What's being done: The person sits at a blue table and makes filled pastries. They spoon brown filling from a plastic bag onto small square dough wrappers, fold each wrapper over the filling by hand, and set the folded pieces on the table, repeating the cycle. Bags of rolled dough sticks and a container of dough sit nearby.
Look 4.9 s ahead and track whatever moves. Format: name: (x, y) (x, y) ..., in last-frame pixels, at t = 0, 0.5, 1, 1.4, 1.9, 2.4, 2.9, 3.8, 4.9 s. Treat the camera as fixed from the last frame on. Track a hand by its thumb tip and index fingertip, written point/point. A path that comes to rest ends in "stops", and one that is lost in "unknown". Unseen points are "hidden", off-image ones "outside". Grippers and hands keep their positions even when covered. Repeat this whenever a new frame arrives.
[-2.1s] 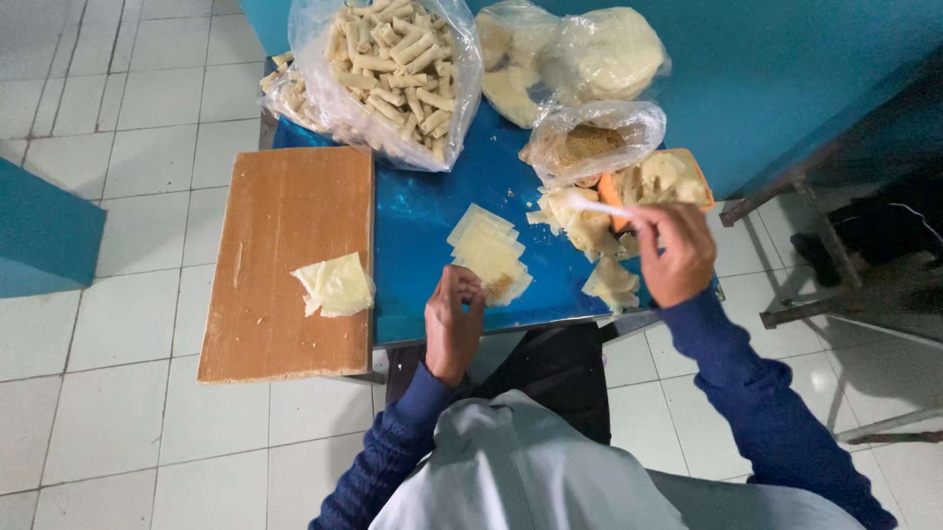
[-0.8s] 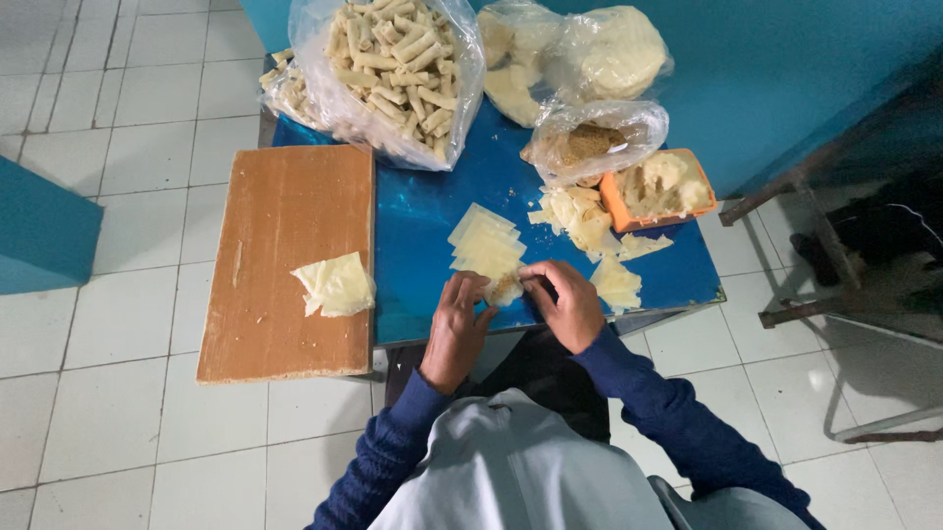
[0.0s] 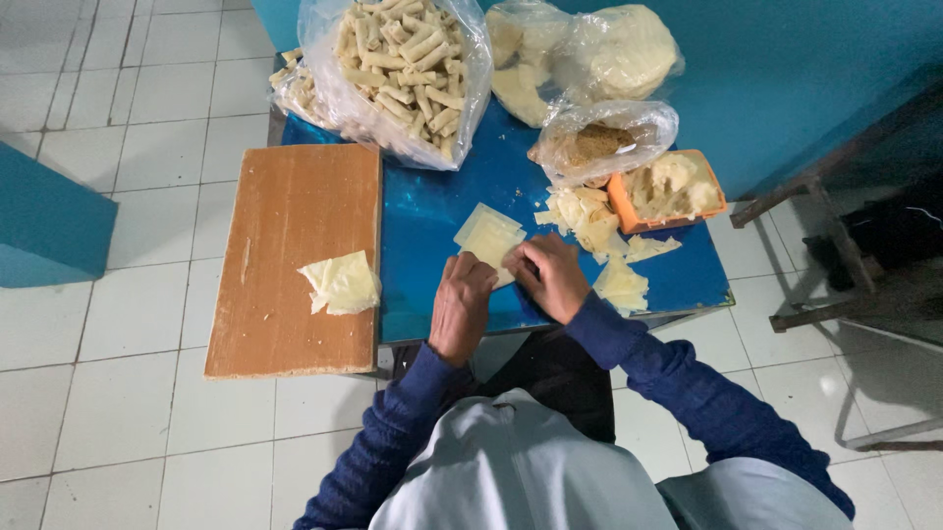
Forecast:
square dough wrapper: (501, 271) (500, 278) (502, 274) (504, 273) (504, 275) (505, 273) (499, 275) (497, 278) (532, 303)
left hand: (492, 284)/(492, 283) (497, 297)/(498, 282) (492, 279)/(495, 279) (492, 270)/(493, 271) (490, 272)/(492, 271) (490, 273)/(492, 270) (473, 274)/(483, 254) (474, 280)/(486, 253) (528, 334)/(526, 307)
right hand: (511, 268)/(512, 263) (516, 288)/(509, 276) (512, 281)/(514, 271) (514, 287)/(512, 270) (508, 288)/(511, 269) (521, 280)/(513, 264) (523, 283)/(513, 273) (512, 289)/(510, 271) (549, 317)/(546, 309)

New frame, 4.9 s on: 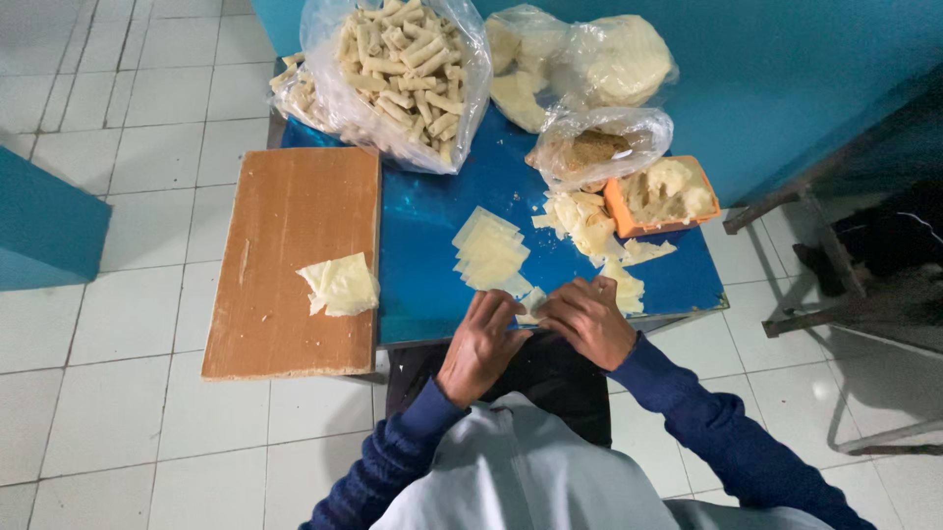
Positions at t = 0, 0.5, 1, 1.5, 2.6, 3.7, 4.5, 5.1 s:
square dough wrapper: (529, 306) (534, 306) (533, 306) (532, 304) (527, 188) hidden hidden hidden
torn dough wrapper scrap: hidden hidden hidden hidden hidden hidden (623, 265) (524, 293)
left hand: (525, 337)/(523, 309) (527, 320)/(524, 317) (518, 317)/(527, 311) (523, 315)/(527, 301) (476, 289)/(465, 275) (469, 284)/(467, 278) (471, 285)/(467, 277) (539, 315)/(520, 283)
right hand: (545, 320)/(543, 313) (543, 323)/(548, 311) (541, 319)/(536, 307) (544, 310)/(540, 299) (554, 204)/(540, 185) (582, 224)/(567, 172) (633, 268)/(637, 265) (544, 289)/(542, 284)

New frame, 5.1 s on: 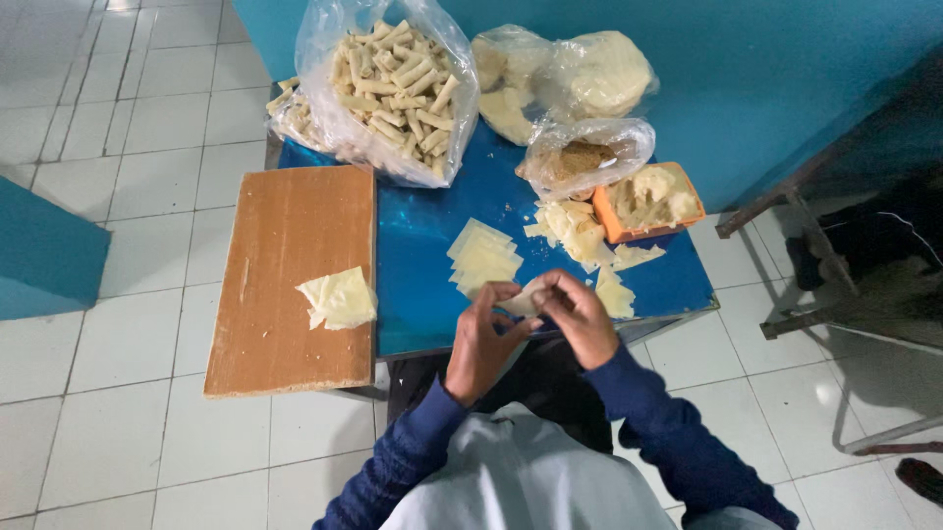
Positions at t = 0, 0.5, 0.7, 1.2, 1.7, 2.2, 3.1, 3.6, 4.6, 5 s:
white plastic spoon: hidden hidden hidden hidden hidden hidden hidden (608, 165) (592, 155) (593, 160)
torn dough wrapper scrap: (520, 302) (556, 313) hidden hidden hidden hidden hidden hidden hidden hidden
torn dough wrapper scrap: hidden hidden hidden (598, 253) (558, 283) (541, 288) (494, 295) (509, 301) stops
left hand: (535, 323)/(515, 292) (528, 330)/(528, 315) (517, 315)/(518, 299) (460, 300)/(460, 287) (553, 278)/(553, 281) (532, 277)/(529, 283) (456, 300)/(463, 287) (475, 297)/(470, 289) (473, 299)/(468, 274) (470, 301)/(463, 270)
right hand: (540, 297)/(537, 293) (564, 297)/(565, 289) (618, 274)/(620, 248) (592, 243)/(599, 241) (574, 268)/(566, 274) (607, 264)/(602, 237) (524, 314)/(503, 303) (618, 184)/(615, 160) (608, 151)/(603, 152) (622, 156)/(621, 157)

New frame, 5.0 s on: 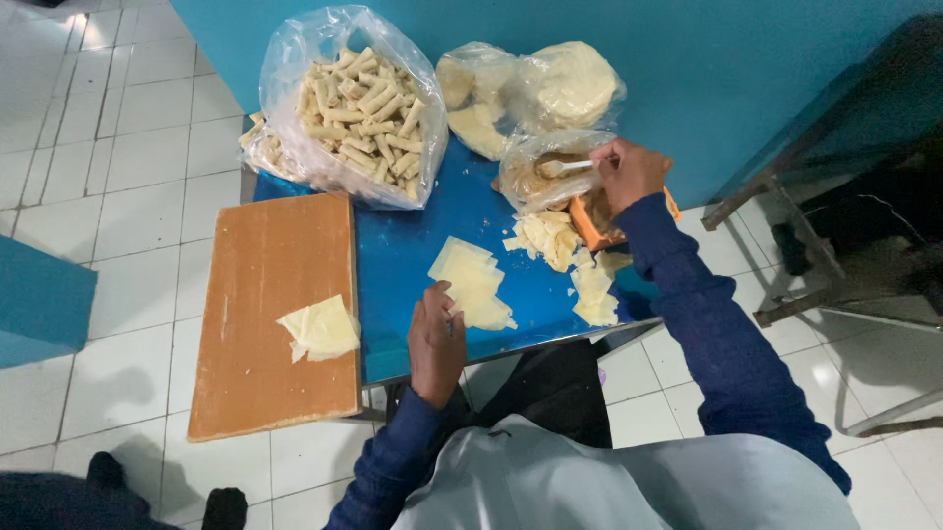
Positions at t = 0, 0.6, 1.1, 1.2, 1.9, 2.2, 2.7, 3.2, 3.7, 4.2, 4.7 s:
white plastic spoon: (570, 166) (583, 186) (507, 302) (505, 303) (524, 311) (580, 223) (565, 179) stops
left hand: (458, 316)/(448, 286) (457, 313)/(438, 277) (458, 313)/(438, 274) (459, 312)/(440, 273) (460, 311)/(448, 272) (468, 309)/(458, 274) (477, 333)/(469, 297) (474, 332)/(468, 302) (475, 332)/(467, 303) (472, 310)/(474, 305) (477, 327)/(477, 307)
right hand: (598, 161)/(597, 162) (620, 189)/(616, 183) (541, 306)/(538, 302) (541, 308)/(536, 301) (561, 315)/(551, 315) (614, 231)/(612, 229) (535, 303)/(530, 290) (518, 312)/(518, 299) (506, 326)/(497, 300) (494, 289)/(493, 284) (492, 312)/(488, 295)

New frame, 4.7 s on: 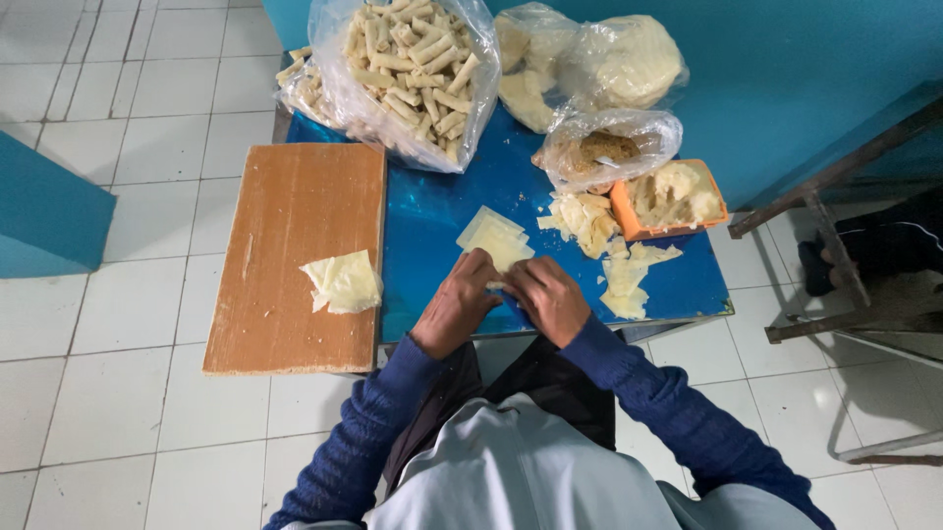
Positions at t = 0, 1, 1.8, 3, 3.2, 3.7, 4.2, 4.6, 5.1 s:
square dough wrapper: (500, 278) (503, 301) (505, 289) (502, 300) (497, 301) (447, 84) hidden hidden hidden
left hand: (495, 302)/(498, 282) (497, 320)/(499, 303) (492, 290)/(492, 291) (507, 307)/(505, 294) (504, 308)/(499, 297) (461, 281)/(451, 261) (471, 276)/(454, 260) (474, 277)/(461, 272) (470, 274)/(465, 270)
right hand: (511, 289)/(509, 272) (510, 309)/(510, 299) (516, 298)/(514, 285) (521, 304)/(519, 289) (512, 319)/(510, 298) (493, 110)/(481, 60) (597, 171)/(604, 153) (628, 167)/(625, 162) (637, 150)/(629, 153)

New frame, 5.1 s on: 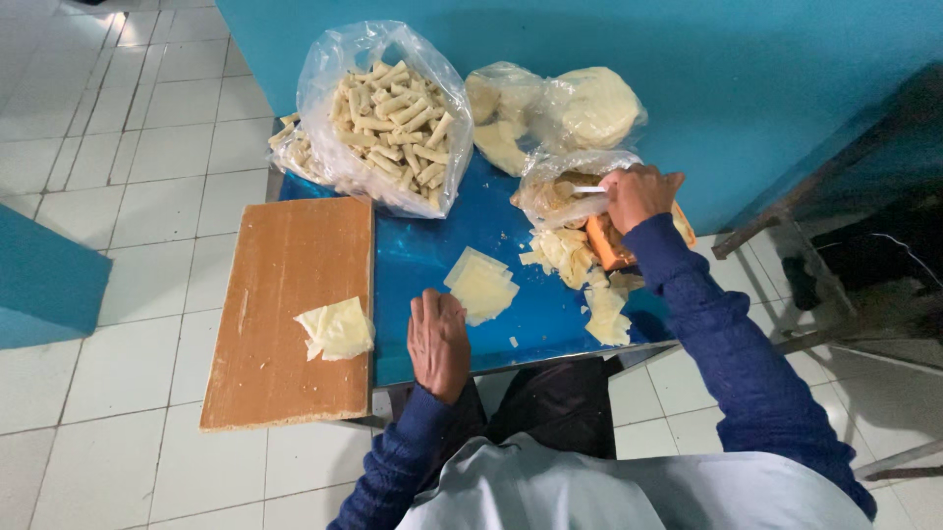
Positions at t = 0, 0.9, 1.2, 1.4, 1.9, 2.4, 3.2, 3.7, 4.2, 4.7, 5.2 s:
white plastic spoon: (588, 190) (521, 283) (513, 289) (511, 293) (616, 187) (573, 196) stops
left hand: (461, 312)/(455, 309) (466, 312)/(454, 294) (471, 308)/(457, 292) (473, 308)/(459, 290) (486, 330)/(470, 297) (470, 306)/(469, 294) (477, 314)/(474, 294) (488, 325)/(477, 297) (471, 295)/(474, 293) (481, 311)/(479, 298) (475, 291)/(477, 291)
right hand: (610, 184)/(604, 187) (554, 274)/(550, 274) (548, 282)/(539, 280) (560, 285)/(542, 283) (657, 208)/(643, 202) (518, 296)/(516, 285) (511, 296)/(515, 291) (507, 305)/(500, 296) (492, 284)/(494, 280) (493, 298)/(488, 288) (489, 294)/(488, 289)

